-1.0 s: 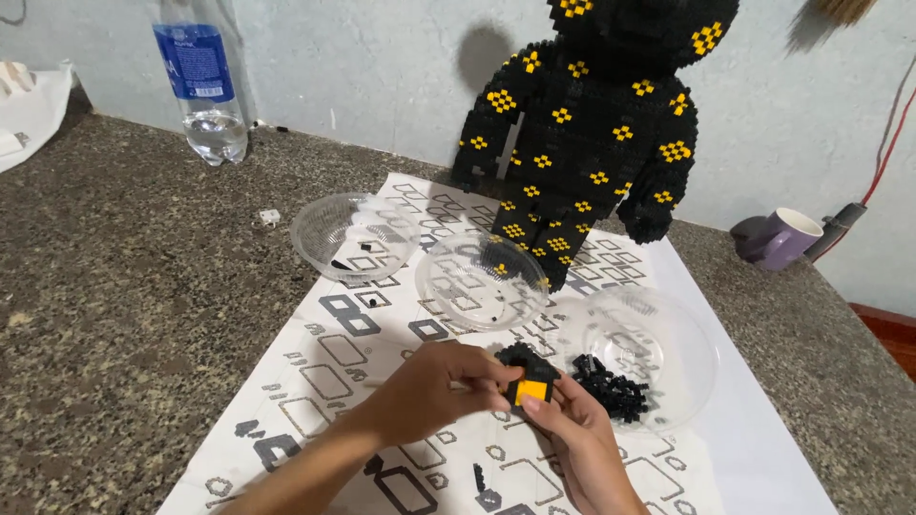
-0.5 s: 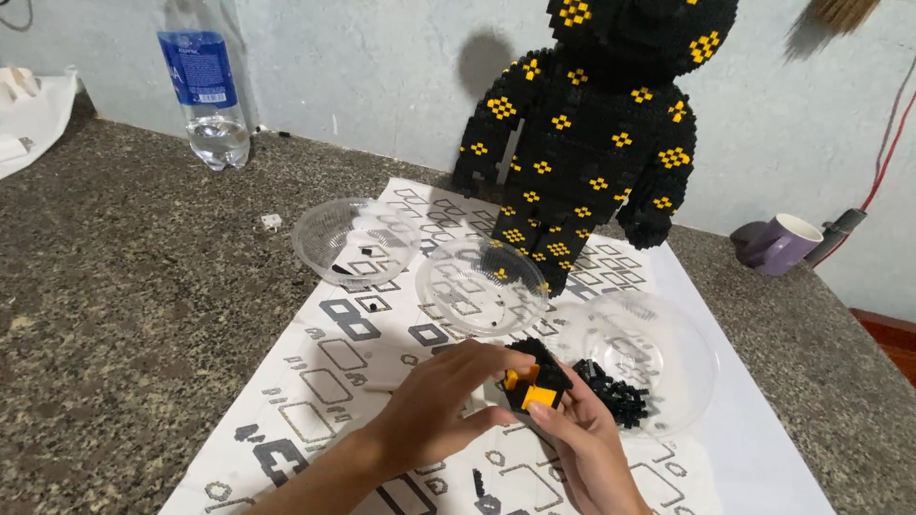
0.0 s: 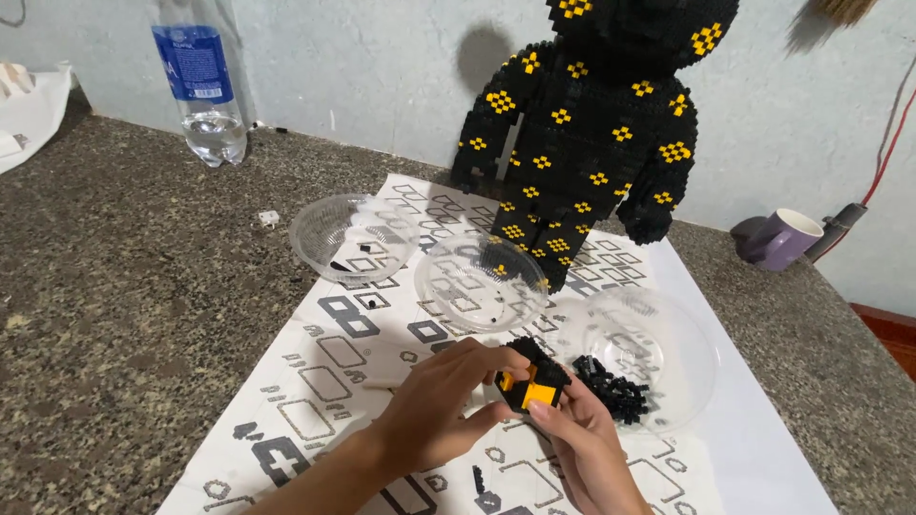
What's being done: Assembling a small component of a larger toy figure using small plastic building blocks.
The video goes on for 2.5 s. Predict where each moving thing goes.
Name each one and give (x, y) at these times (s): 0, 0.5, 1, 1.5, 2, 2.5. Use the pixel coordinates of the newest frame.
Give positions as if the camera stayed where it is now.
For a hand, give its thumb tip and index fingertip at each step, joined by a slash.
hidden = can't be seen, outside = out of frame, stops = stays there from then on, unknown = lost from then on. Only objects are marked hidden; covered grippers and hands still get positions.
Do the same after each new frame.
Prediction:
black and yellow block assembly: (531, 378) (530, 376) (518, 399) stops
small white-headed hammer with wooden handle: (384, 386) (384, 386) (445, 385) (505, 383) (484, 368) (388, 375)
left hand: (515, 406)/(521, 368) (510, 397)/(517, 371) (483, 413)/(488, 401) (492, 385)/(489, 389) (482, 375)/(475, 384) (493, 418)/(495, 418)
right hand: (533, 400)/(527, 366) (521, 410)/(538, 360) (502, 433)/(525, 373) stops

